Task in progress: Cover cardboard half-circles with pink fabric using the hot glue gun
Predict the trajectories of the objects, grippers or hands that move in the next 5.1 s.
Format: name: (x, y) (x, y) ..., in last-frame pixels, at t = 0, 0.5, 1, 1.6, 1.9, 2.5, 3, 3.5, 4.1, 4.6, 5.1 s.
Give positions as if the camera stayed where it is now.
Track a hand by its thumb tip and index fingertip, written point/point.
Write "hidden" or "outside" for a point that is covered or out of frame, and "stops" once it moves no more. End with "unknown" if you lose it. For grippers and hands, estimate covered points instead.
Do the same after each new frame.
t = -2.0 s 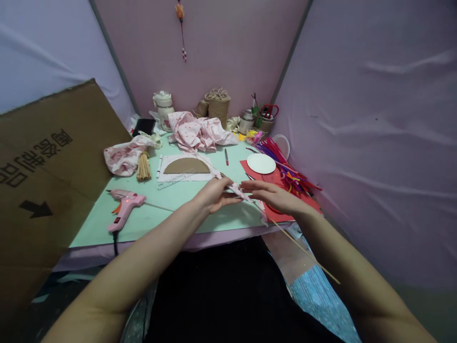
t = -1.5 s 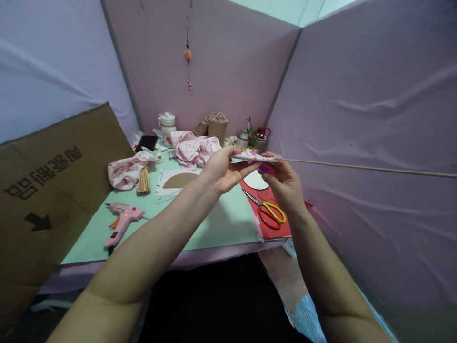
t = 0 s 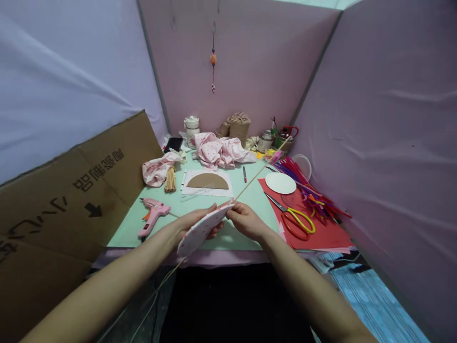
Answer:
fabric-wrapped cardboard half-circle on a wooden stick: (204, 229) (206, 269) (209, 274) (211, 270) (212, 267) (131, 260) (187, 257) (212, 241) (216, 253) (219, 255) (219, 257)
scissors with red and yellow handles: (288, 212) (288, 212) (288, 212) (288, 212) (288, 212) (288, 212) (287, 211) (279, 230) (251, 243) (252, 242) (255, 244)
left hand: (221, 205)/(223, 221) (222, 235)/(221, 236) (225, 244)/(224, 242) (221, 240)/(223, 235) (220, 240)/(221, 234) (140, 224)/(142, 220) (199, 222)/(199, 219) (220, 210)/(214, 216) (220, 218)/(217, 228) (225, 222)/(219, 231) (225, 222)/(219, 232)
right hand: (225, 211)/(221, 212) (244, 228)/(233, 218) (233, 235)/(226, 232) (230, 239)/(225, 238) (230, 242)/(230, 229) (196, 228)/(194, 225) (295, 222)/(299, 221) (271, 252)/(276, 236) (251, 254)/(257, 246) (253, 253)/(259, 244) (256, 257)/(263, 253)

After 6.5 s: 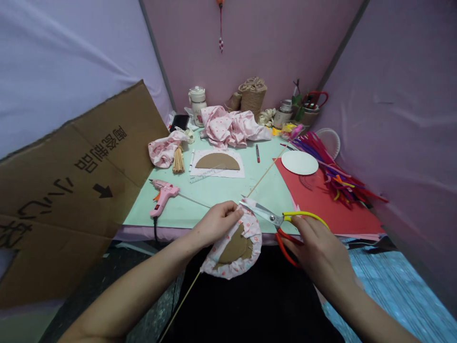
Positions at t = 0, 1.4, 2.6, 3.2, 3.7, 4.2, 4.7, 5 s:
fabric-wrapped cardboard half-circle on a wooden stick: (234, 246) (211, 242) (227, 242) (204, 253) (228, 249) (229, 244) (213, 250) (233, 260)
scissors with red and yellow handles: (280, 222) (295, 194) stops
left hand: (244, 210)/(236, 219) (225, 204)/(223, 211) (236, 209)/(234, 216) (220, 216)/(219, 224) (241, 214)/(233, 226) (242, 214)/(236, 221) (226, 214)/(228, 220) (238, 228)/(243, 234)
right hand: (281, 232)/(287, 223) (296, 199)/(297, 198) (237, 211)/(237, 207) (232, 218)/(230, 219) (238, 213)/(244, 220) (266, 204)/(266, 201) (276, 211)/(275, 210) (248, 225)/(244, 223)

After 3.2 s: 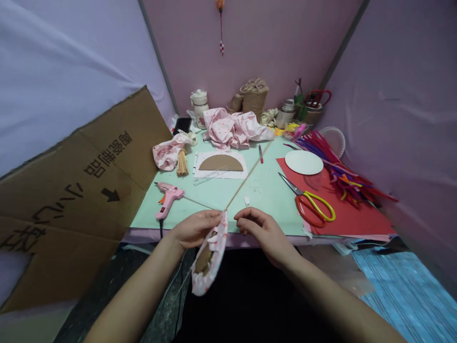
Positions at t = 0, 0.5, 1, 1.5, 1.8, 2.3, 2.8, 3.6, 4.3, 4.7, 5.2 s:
fabric-wrapped cardboard half-circle on a wooden stick: (210, 254) (234, 251) (235, 246) (219, 251) (240, 262) (248, 268) (251, 262) (252, 261) (253, 274) (253, 277) (253, 259)
left hand: (226, 218)/(225, 226) (246, 216)/(238, 228) (247, 215)/(241, 223) (232, 215)/(233, 222) (244, 229)/(249, 236) (253, 242)/(261, 246) (253, 245)/(259, 243) (250, 239)/(254, 239) (250, 244)/(254, 244) (251, 245)/(255, 248) (253, 245)/(259, 241)
right hand: (237, 219)/(236, 220) (243, 215)/(250, 221) (271, 205)/(271, 201) (282, 211)/(281, 211) (254, 227)/(249, 225) (262, 234)/(260, 238) (260, 242)/(257, 239) (259, 239)/(260, 238) (254, 245)/(258, 246) (254, 246)/(259, 249) (258, 241)/(257, 234)

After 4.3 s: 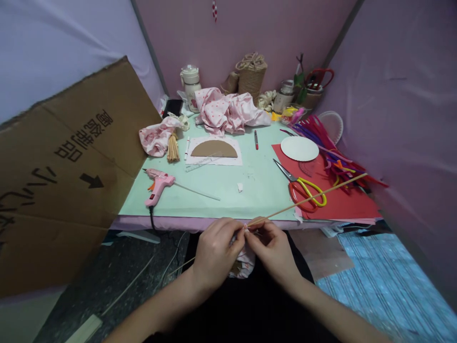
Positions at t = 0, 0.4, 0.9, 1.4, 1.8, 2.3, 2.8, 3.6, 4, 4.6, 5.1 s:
fabric-wrapped cardboard half-circle on a wooden stick: (242, 257) (242, 261) (243, 243) (239, 242) (222, 240) (210, 243) (226, 244) (255, 197) (251, 196) stops
left hand: (241, 229)/(245, 230) (241, 231)/(245, 233) (244, 230)/(250, 226) (241, 223)/(243, 224) (230, 209)/(228, 213) (227, 209)/(222, 220) (240, 218)/(232, 228) (225, 189)/(225, 190) (233, 181)/(231, 185) (234, 177)/(231, 181) (234, 177)/(233, 176)
right hand: (244, 231)/(248, 231) (244, 231)/(250, 234) (248, 226)/(248, 219) (247, 222)/(248, 226) (240, 225)/(238, 223) (240, 220)/(237, 226) (241, 209)/(244, 215) (286, 182)/(281, 180) (282, 183)/(278, 186) (281, 179)/(276, 188) (285, 179)/(280, 187)

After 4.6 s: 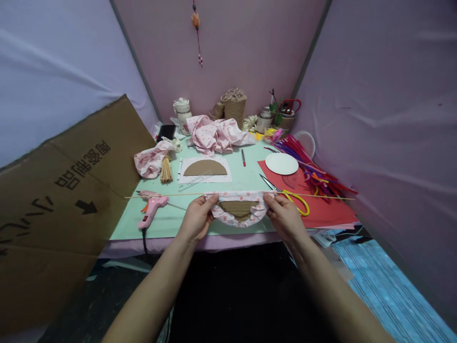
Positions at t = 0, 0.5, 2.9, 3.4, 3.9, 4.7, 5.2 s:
fabric-wrapped cardboard half-circle on a wooden stick: (239, 208) (240, 208) (233, 172) hidden hidden (251, 161) (248, 159)
cardboard half-circle with loose pink fabric backing: (205, 169) (205, 169) (296, 134) (248, 181) (245, 217) (252, 156) (247, 153)
left hand: (222, 195)/(222, 198) (222, 194)/(223, 194) (217, 163)/(214, 161) (241, 179)/(244, 178) unknown
right hand: (264, 194)/(262, 201) (268, 193)/(265, 201) (305, 137)/(307, 125) (275, 186)/(258, 181) (271, 227)/(254, 222) (275, 162)/(259, 152) (271, 160)/(255, 152)

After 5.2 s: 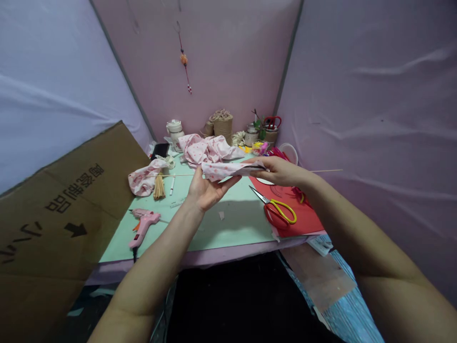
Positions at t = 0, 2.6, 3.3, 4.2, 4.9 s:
fabric-wrapped cardboard half-circle on a wooden stick: (230, 174) hidden (214, 161) stops
cardboard half-circle with loose pink fabric backing: (230, 170) (266, 194) (236, 205) (231, 212) (228, 214)
right hand: (250, 174)/(237, 168) (275, 197)/(274, 195) (242, 217)/(247, 202) (254, 208)/(256, 197) (228, 222)/(221, 212)

